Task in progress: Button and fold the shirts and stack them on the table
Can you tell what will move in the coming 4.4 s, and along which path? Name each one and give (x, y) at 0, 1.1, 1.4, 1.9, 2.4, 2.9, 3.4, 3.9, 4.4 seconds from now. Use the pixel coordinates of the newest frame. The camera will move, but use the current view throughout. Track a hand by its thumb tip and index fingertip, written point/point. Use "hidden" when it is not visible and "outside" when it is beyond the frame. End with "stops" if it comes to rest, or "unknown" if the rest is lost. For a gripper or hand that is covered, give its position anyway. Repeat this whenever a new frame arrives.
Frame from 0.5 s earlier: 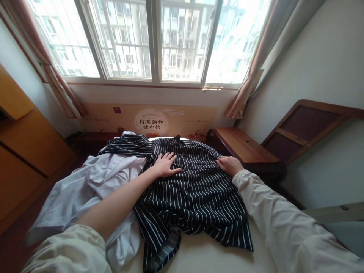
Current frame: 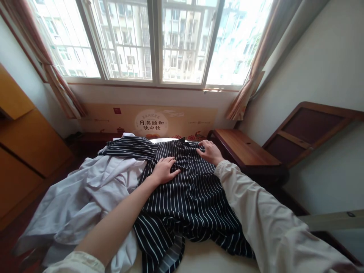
black shirt with white stripes: (188, 187) (180, 187) (177, 183) (180, 183) (186, 186) (187, 188) (193, 187) (192, 188) (183, 187)
left hand: (180, 170)/(177, 161) (176, 165)/(174, 159) (176, 165)/(170, 156) (176, 166)/(167, 155) (176, 166)/(166, 156) (176, 166)/(166, 155) (177, 167)/(168, 156) (181, 194)/(185, 180) (149, 145)/(143, 138)
right hand: (198, 149)/(199, 146) (177, 147)/(178, 147) (178, 136)/(178, 134) (186, 148)/(187, 141) (199, 158)/(201, 153) (211, 152)/(213, 152) (227, 164)/(227, 165) (219, 172)/(218, 161) (201, 183)/(201, 167)

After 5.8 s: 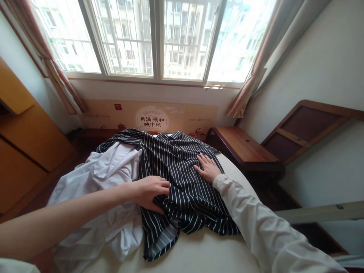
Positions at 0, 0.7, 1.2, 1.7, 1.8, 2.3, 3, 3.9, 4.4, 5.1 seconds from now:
left hand: (163, 210)/(166, 199) (162, 229)/(157, 228) (174, 200)/(180, 173) (179, 205)/(188, 178) (177, 205)/(188, 179) (160, 224)/(165, 207) (175, 164)/(175, 164) (164, 143)/(158, 140) (167, 140)/(165, 135) (175, 148)/(170, 141)
right hand: (194, 166)/(197, 156) (199, 180)/(199, 167) (218, 154)/(220, 154) (231, 158)/(233, 157) (226, 159)/(227, 154) (196, 228)/(189, 208) (193, 166)/(192, 168) (194, 144)/(194, 141) (191, 142)/(193, 135) (186, 155)/(190, 148)

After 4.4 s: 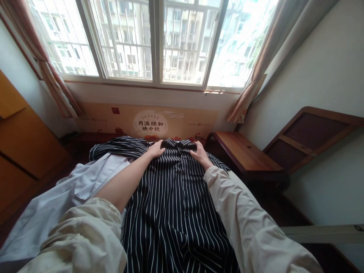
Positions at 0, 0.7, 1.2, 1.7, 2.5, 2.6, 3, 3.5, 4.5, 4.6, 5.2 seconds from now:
black shirt with white stripes: (175, 193) (175, 196) (174, 199) (173, 199) (174, 200) (174, 199) (179, 200) (179, 200) (177, 200) (177, 199) (182, 198)
left hand: (166, 148)/(163, 142) (174, 159)/(169, 150) (122, 142)/(103, 143) (119, 132)/(113, 131) (177, 146)/(174, 144) (173, 153)/(168, 145) (160, 169)/(157, 161) (165, 186)/(159, 184) (162, 160)/(155, 158) (159, 160)/(155, 159) (153, 154)/(153, 155)
right hand: (191, 151)/(193, 143) (186, 167)/(191, 158) (169, 162)/(173, 150) (152, 167)/(156, 156) (178, 152)/(177, 153) unknown

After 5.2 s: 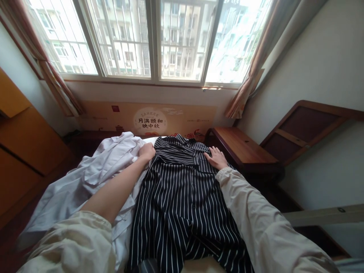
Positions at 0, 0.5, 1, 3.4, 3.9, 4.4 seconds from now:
left hand: (153, 148)/(153, 149) (171, 161)/(167, 151) (175, 178)/(174, 162) (172, 180)/(172, 164) (172, 180)/(172, 164) (173, 152)/(167, 152)
right hand: (205, 153)/(209, 148) (193, 160)/(194, 151) (192, 158)/(193, 150) (236, 151)/(235, 151) (199, 168)/(194, 168) (210, 157)/(212, 154)

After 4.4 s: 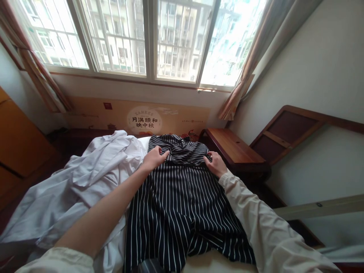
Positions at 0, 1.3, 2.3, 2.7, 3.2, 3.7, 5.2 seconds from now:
left hand: (169, 152)/(162, 152) (165, 154)/(160, 146) (171, 175)/(172, 161) (166, 199)/(173, 176) (167, 197)/(173, 176) (165, 205)/(171, 184) (193, 260)/(196, 229)
right hand: (205, 157)/(207, 155) (197, 165)/(197, 155) (206, 168)/(204, 158) (221, 177)/(226, 182) (222, 181)/(224, 178) (220, 185)/(220, 176) (223, 222)/(220, 216)

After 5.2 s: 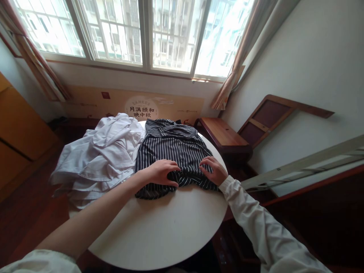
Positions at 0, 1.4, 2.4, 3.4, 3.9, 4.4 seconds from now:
black shirt with white stripes: (172, 152) (177, 159) (177, 160) (178, 161) (177, 163) (176, 165)
left hand: (179, 185)/(182, 173) (196, 181)/(192, 179) (161, 197)/(157, 194) (137, 196)/(141, 194) (126, 195)/(131, 196) (128, 205)/(122, 209)
right hand: (200, 168)/(199, 166) (210, 189)/(206, 186) (224, 197)/(218, 196) (190, 200)/(188, 200) (194, 205)/(189, 200) (192, 210)/(186, 206)

